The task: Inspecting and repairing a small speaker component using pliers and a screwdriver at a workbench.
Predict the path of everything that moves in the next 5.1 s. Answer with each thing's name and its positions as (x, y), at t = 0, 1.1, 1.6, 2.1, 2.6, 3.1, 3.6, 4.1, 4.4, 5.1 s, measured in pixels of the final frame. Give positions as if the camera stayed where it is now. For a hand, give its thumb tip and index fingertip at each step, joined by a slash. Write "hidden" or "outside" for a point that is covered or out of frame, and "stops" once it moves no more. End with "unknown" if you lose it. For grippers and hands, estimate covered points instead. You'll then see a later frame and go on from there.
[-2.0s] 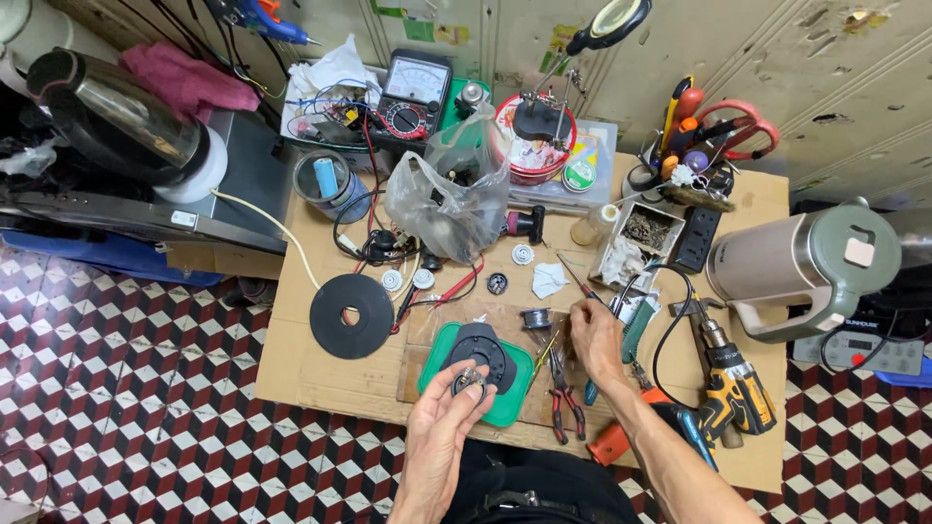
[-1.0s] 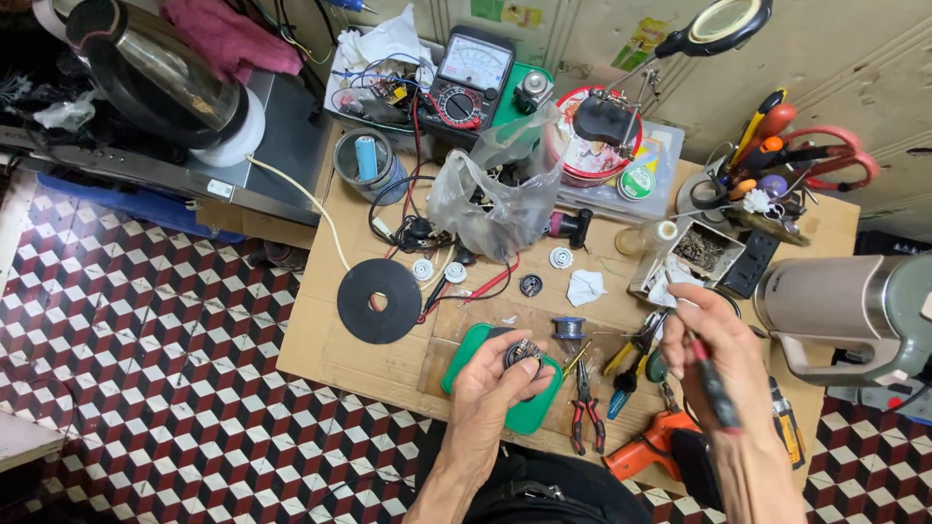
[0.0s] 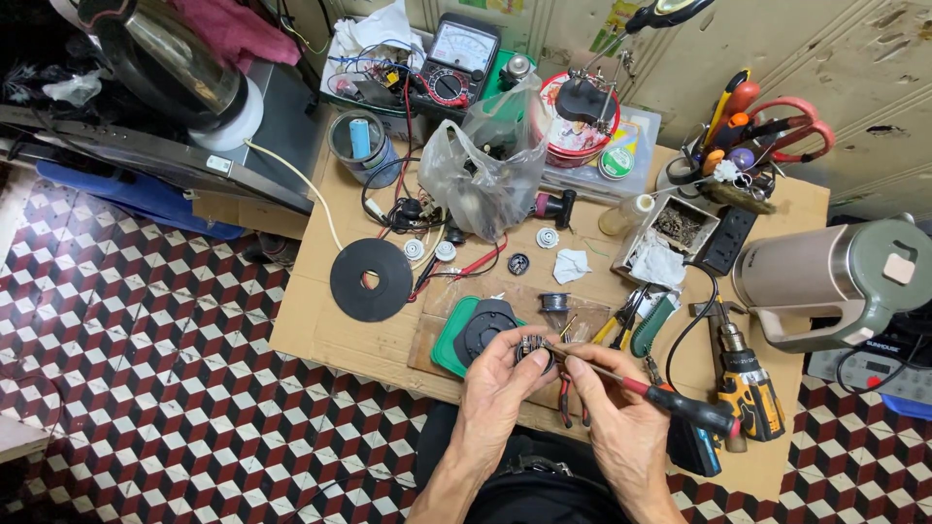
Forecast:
small round black component with metal contacts: (534, 351) (542, 357) (550, 359) (552, 359) (549, 362) (548, 363) (545, 363) (539, 362) (532, 353) (533, 355)
screwdriver with red and black handle: (651, 393) (631, 425) (673, 397) (675, 399) (675, 393) (676, 392) (663, 403) (654, 367) (608, 303) (608, 279)
left hand: (540, 355)/(544, 331) (551, 360)/(560, 338) (554, 361)/(568, 343) (558, 363)/(572, 343) (555, 365)/(570, 345) (556, 368)/(572, 351) (553, 369)/(568, 351) (549, 368)/(560, 351) (536, 356)/(542, 339) (520, 345)/(538, 331)
right hand: (574, 370)/(574, 351) (566, 374)/(567, 361) (585, 371)/(583, 358) (586, 374)/(584, 359) (587, 372)/(584, 359) (590, 375)/(587, 362) (579, 380)/(577, 368) (579, 369)/(576, 363) (599, 340)/(607, 339) (562, 340)/(551, 340)

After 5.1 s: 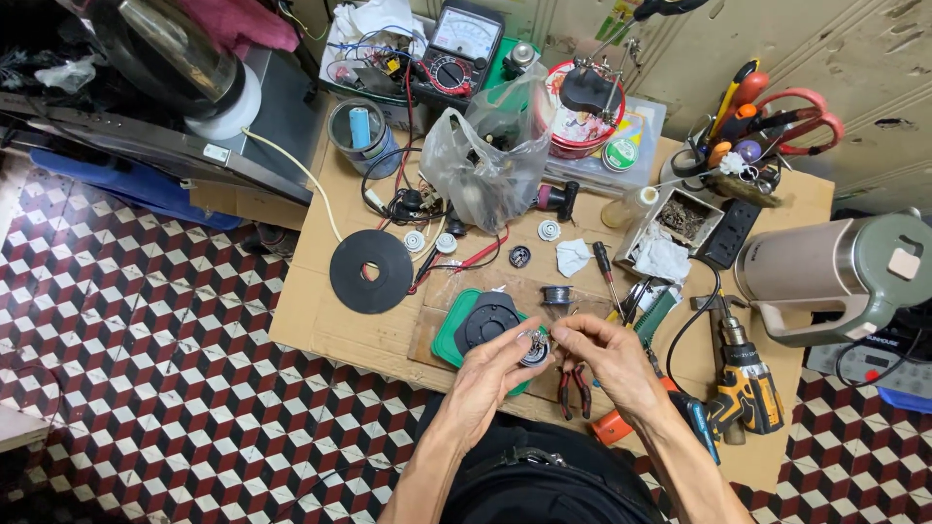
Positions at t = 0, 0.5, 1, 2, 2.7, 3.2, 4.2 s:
small round black component with metal contacts: (534, 348) (530, 349) (529, 349) (535, 368) (515, 354) (518, 356) (514, 347)
needle-nose pliers with red and black handles: (572, 378) (572, 378) (572, 378) (572, 378) (572, 378) (586, 353) (692, 428)
left hand: (521, 338)/(539, 323) (519, 335)/(538, 323) (517, 332)/(534, 330) (541, 337)/(549, 341) (547, 342)/(554, 335) (556, 347)/(560, 327) (555, 329)/(557, 313)
right hand: (563, 333)/(552, 333) (553, 343)/(548, 342) (550, 350)/(543, 352) (570, 342)/(561, 330) (581, 354)/(588, 354) (555, 370)/(582, 347) (583, 392)/(595, 363)

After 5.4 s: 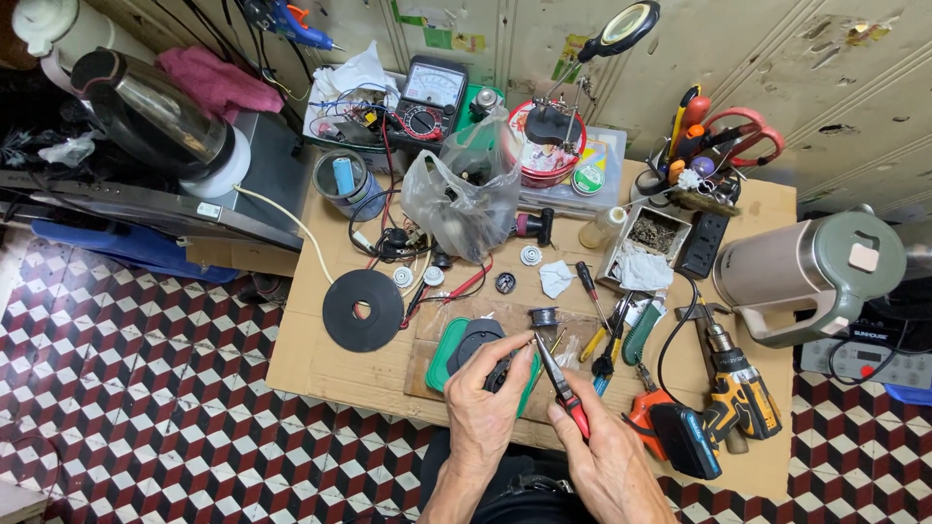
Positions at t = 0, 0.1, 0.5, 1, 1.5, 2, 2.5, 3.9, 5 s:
needle-nose pliers with red and black handles: (565, 392) (567, 392) (571, 392) (577, 389) (559, 419) (560, 413) (561, 413) (553, 408) (552, 403)
left hand: (528, 353)/(524, 334) (528, 353)/(524, 334) (531, 355)/(527, 338) (523, 345)/(523, 335) (515, 345)/(536, 351) stops
right hand: (554, 409)/(563, 369) (556, 409)/(565, 369) (556, 409)/(563, 370) (562, 407)/(575, 370) (560, 423)/(523, 416) (557, 415)/(532, 417) (548, 416)/(520, 414) (539, 414)/(515, 406) (540, 411)/(510, 414)

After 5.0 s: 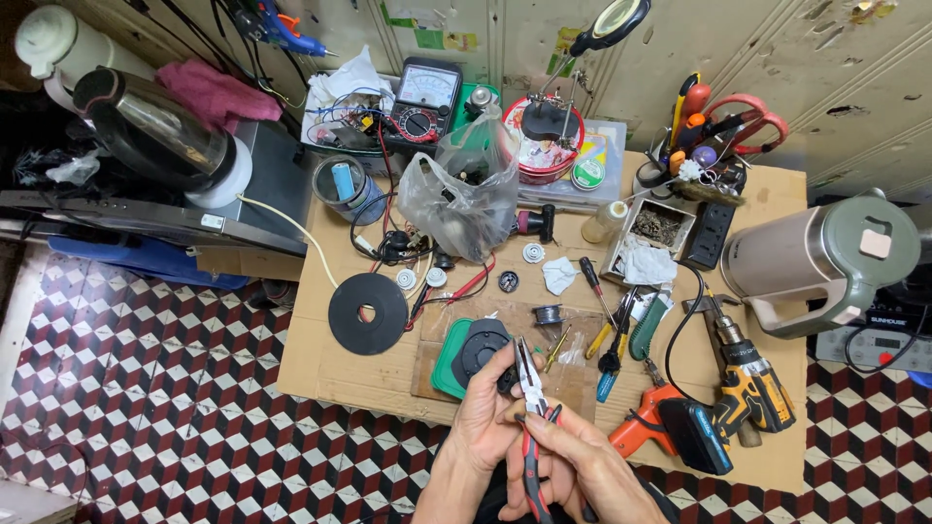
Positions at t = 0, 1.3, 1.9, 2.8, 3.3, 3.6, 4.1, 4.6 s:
small round black component with metal contacts: (508, 381) (510, 381) (505, 379) (505, 382) (501, 389) (497, 393) stops
tiny brass contact piece: (517, 342) (524, 344) (520, 345) (520, 347) (518, 355) (516, 363) stops
left hand: (512, 344)/(532, 360) (517, 347)/(538, 368) (511, 345)/(536, 368) (511, 348)/(535, 370) (505, 351)/(520, 362) (502, 358)/(516, 372) (500, 355)/(516, 366) (500, 358)/(520, 378)
right hand: (538, 415)/(508, 418) (539, 426)/(516, 418) (543, 426)/(519, 427) (542, 428)/(522, 433) (538, 443)/(516, 440) (535, 454)/(509, 436) (531, 442)/(507, 433) (532, 451)/(507, 435)

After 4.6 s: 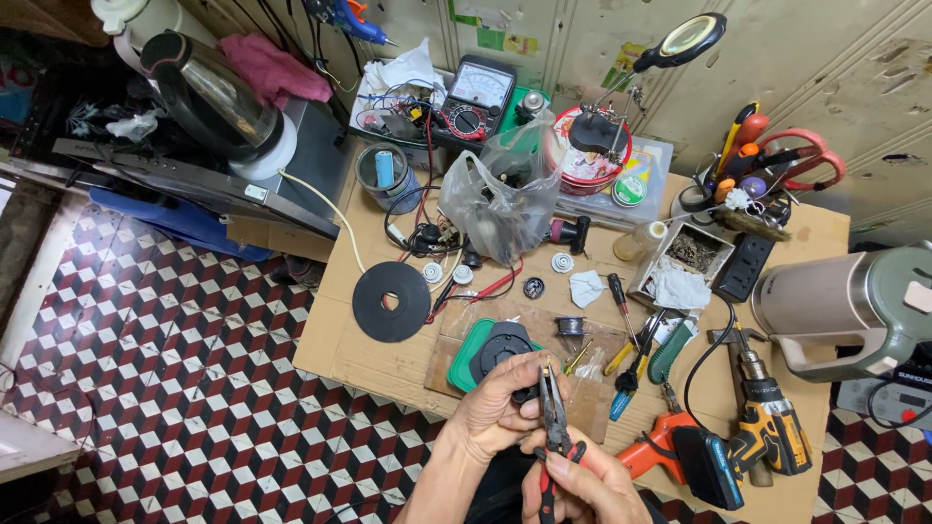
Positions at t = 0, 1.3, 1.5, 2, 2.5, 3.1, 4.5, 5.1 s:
small round black component with metal contacts: (524, 394) (515, 385) (514, 377) (528, 384) (534, 388) (539, 369) (548, 372) (546, 374)
needle-nose pliers with red and black handles: (556, 434) (555, 441) (619, 411) (589, 422) stops
tiny brass contact piece: (546, 368) (536, 356) (532, 344) (554, 354) (563, 358) (578, 358) (567, 372) (565, 375)
left hand: (535, 361)/(553, 383) (526, 355)/(538, 362) (518, 341)/(526, 346) (538, 349)/(546, 359) (545, 353)/(551, 367) (520, 356)/(547, 340) (532, 348)/(549, 355) (552, 382)/(552, 359)
right hand: (555, 458)/(529, 439) (559, 456)/(533, 450) (611, 426)/(609, 437) (597, 369)/(590, 360) (579, 364)/(567, 363) (595, 363)/(585, 364) (579, 378)/(572, 380) (579, 377)/(574, 380)

